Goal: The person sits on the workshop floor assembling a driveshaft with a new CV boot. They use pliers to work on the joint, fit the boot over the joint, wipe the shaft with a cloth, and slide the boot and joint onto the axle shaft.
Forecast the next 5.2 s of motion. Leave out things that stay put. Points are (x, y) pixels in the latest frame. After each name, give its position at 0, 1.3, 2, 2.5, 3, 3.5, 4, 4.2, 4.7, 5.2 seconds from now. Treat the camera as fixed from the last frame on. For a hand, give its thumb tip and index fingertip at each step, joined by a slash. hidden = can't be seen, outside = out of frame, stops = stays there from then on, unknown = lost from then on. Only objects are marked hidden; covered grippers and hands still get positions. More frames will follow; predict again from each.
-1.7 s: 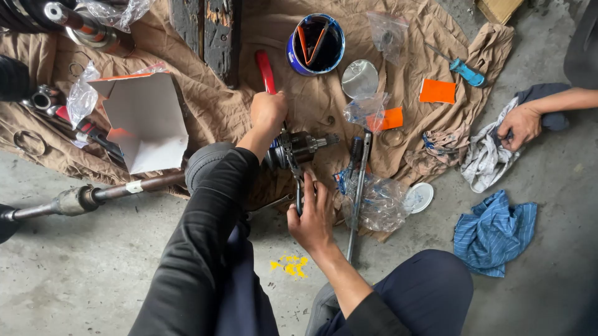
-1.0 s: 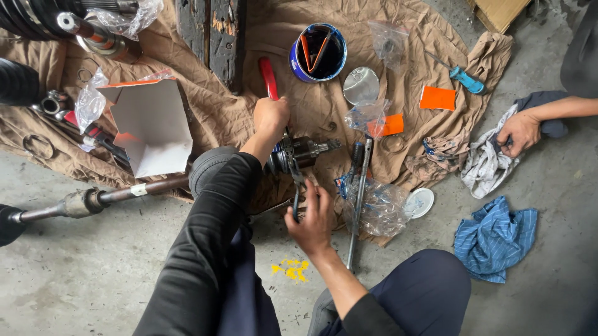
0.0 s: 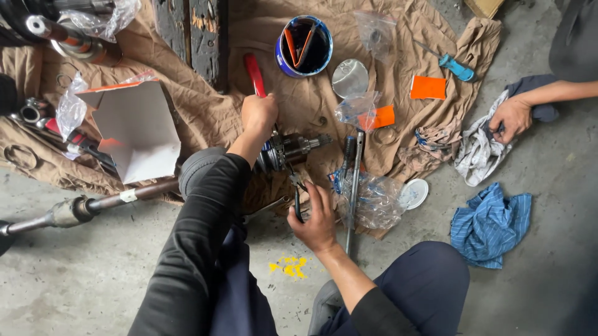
black-handled cutting pliers: (297, 194) (287, 188) (305, 191) (295, 191) (292, 184) (303, 180) (294, 185) (293, 185) (293, 189) (285, 187)
right hand: (292, 209)/(307, 182) (281, 211)/(297, 166) (300, 213)/(314, 174) (287, 202)/(301, 176) (284, 198)/(298, 172) (292, 197)/(307, 170) (293, 194)/(304, 167) (293, 193)/(302, 166) (291, 200)/(298, 173) (279, 200)/(286, 178)

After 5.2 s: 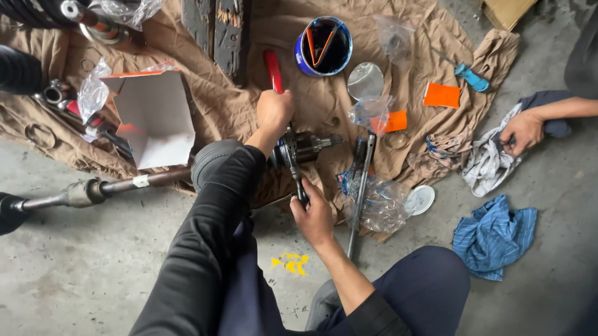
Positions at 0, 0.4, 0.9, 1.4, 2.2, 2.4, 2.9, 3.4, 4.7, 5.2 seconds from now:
left hand: (289, 90)/(282, 103) (287, 90)/(282, 104) (288, 88)/(284, 104) (291, 78)/(285, 95) (286, 89)/(283, 105) stops
right hand: (291, 200)/(299, 178) (293, 195)/(281, 179) (294, 188)/(273, 190) (301, 195)/(278, 202) (286, 205)/(268, 188) (294, 202)/(266, 196) (294, 197)/(267, 199) (297, 186)/(262, 192) (294, 189)/(278, 190) (301, 181)/(281, 186)

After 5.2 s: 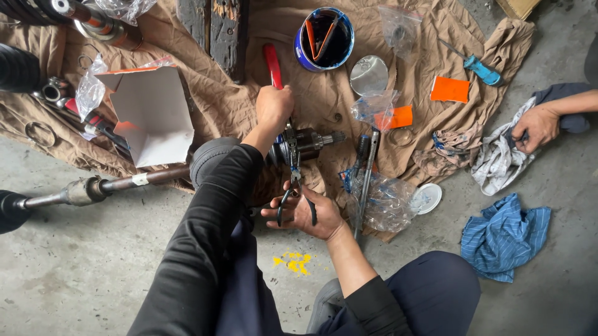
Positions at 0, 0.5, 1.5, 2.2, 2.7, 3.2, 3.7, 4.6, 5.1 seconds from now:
black-handled cutting pliers: (296, 189) (296, 190) (295, 186) (295, 189) (309, 182) (302, 182) (309, 184) (310, 179) (309, 179)
right hand: (305, 181)/(285, 186) (305, 178)/(287, 186) (298, 184)/(275, 186) (297, 182)/(283, 194) (303, 183)/(294, 186) (298, 190)/(305, 172) (309, 193)/(311, 173) (307, 191)/(321, 172) (306, 186)/(318, 171)

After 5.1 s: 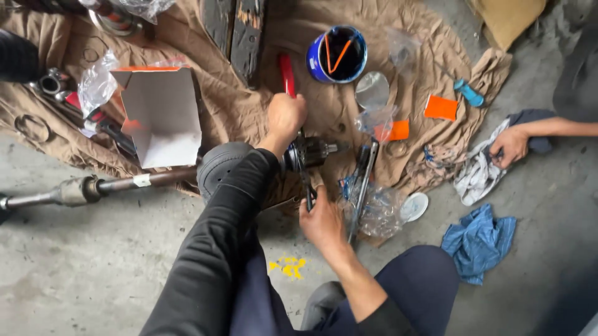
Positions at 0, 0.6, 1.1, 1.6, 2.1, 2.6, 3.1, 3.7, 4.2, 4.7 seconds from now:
black-handled cutting pliers: (307, 189) (307, 194) (303, 203) (302, 205) (296, 203) (297, 199) (298, 198) (294, 199) (296, 208) (297, 203)
left hand: (301, 94)/(293, 103) (303, 97)/(295, 108) (295, 104)/(288, 115) (296, 105)/(289, 116) (297, 101)/(289, 112) (298, 99)/(293, 115) (298, 97)/(293, 114) (309, 92)/(306, 112) (300, 100)/(292, 109) (300, 98)/(294, 113)
right hand: (304, 196)/(317, 182) (306, 213)/(315, 197) (304, 216)/(315, 204) (294, 216)/(303, 208) (294, 226)/(280, 210) (291, 220)/(288, 211) (291, 220)/(294, 211) (289, 222)/(292, 215) (289, 218)/(295, 210) (298, 221)/(287, 213)

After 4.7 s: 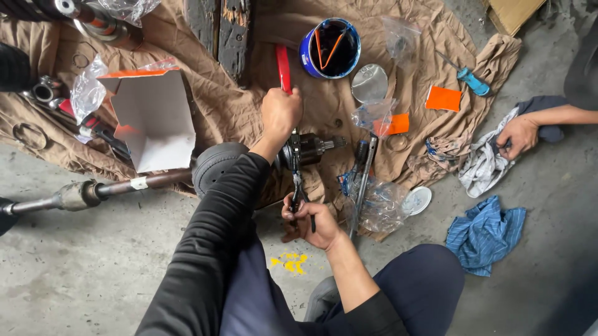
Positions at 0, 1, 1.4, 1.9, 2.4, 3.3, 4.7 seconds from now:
black-handled cutting pliers: (298, 194) (296, 193) (303, 188) (300, 187) (314, 186) (306, 190) (313, 183)
red-handled clamp tool: (285, 79) (283, 81) (284, 80) (285, 80) (285, 83) (292, 80) (296, 73)
left hand: (296, 87)/(291, 103) (295, 88)/(289, 106) (296, 86)/(292, 106) (297, 87)/(294, 106) (298, 90)/(292, 103) (304, 89)/(296, 103) (308, 83)/(300, 95)
right hand: (299, 212)/(288, 204) (301, 192)/(290, 201) (296, 198)/(289, 196) (293, 194)/(302, 185) (307, 194)/(319, 179) (306, 197)/(320, 186) (309, 195)/(319, 174)

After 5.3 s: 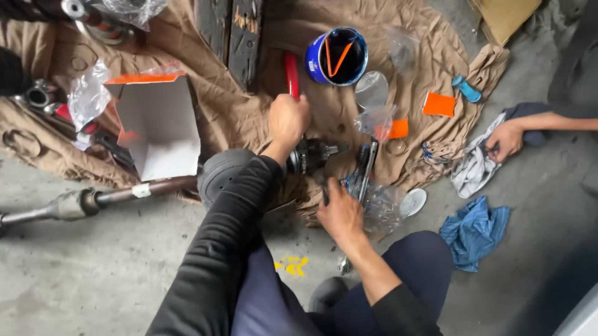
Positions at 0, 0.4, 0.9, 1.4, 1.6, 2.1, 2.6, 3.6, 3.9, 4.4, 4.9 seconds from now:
black-handled cutting pliers: (323, 187) (331, 184) (330, 184) (325, 187) (328, 180) (340, 196) (328, 205) (332, 228) stops
red-handled clamp tool: (292, 85) (296, 85) (294, 84) (292, 89) (296, 77) (294, 92) (299, 95) (293, 81) stops
black-handled screwdriver: (363, 161) (363, 161) (363, 161) (363, 161) (363, 161) (363, 161) (362, 162) (362, 163) (390, 187) (324, 180) (354, 169)
left hand: (304, 93)/(297, 105) (307, 95)/(296, 104) (304, 94)/(293, 103) (304, 97)/(295, 106) (309, 87)/(300, 100) (308, 99)/(301, 99) (310, 105)/(296, 114) (306, 88)/(298, 109) (304, 86)/(297, 108) stops
right hand: (325, 190)/(336, 176) (329, 190)/(334, 169) (332, 185)/(337, 167) (327, 188)/(333, 165) (328, 196)/(332, 173) (338, 193)/(342, 175) (324, 204)/(330, 181) (355, 167)/(374, 147) (383, 189)/(396, 183) (332, 191)/(329, 182) (351, 181)/(359, 168)

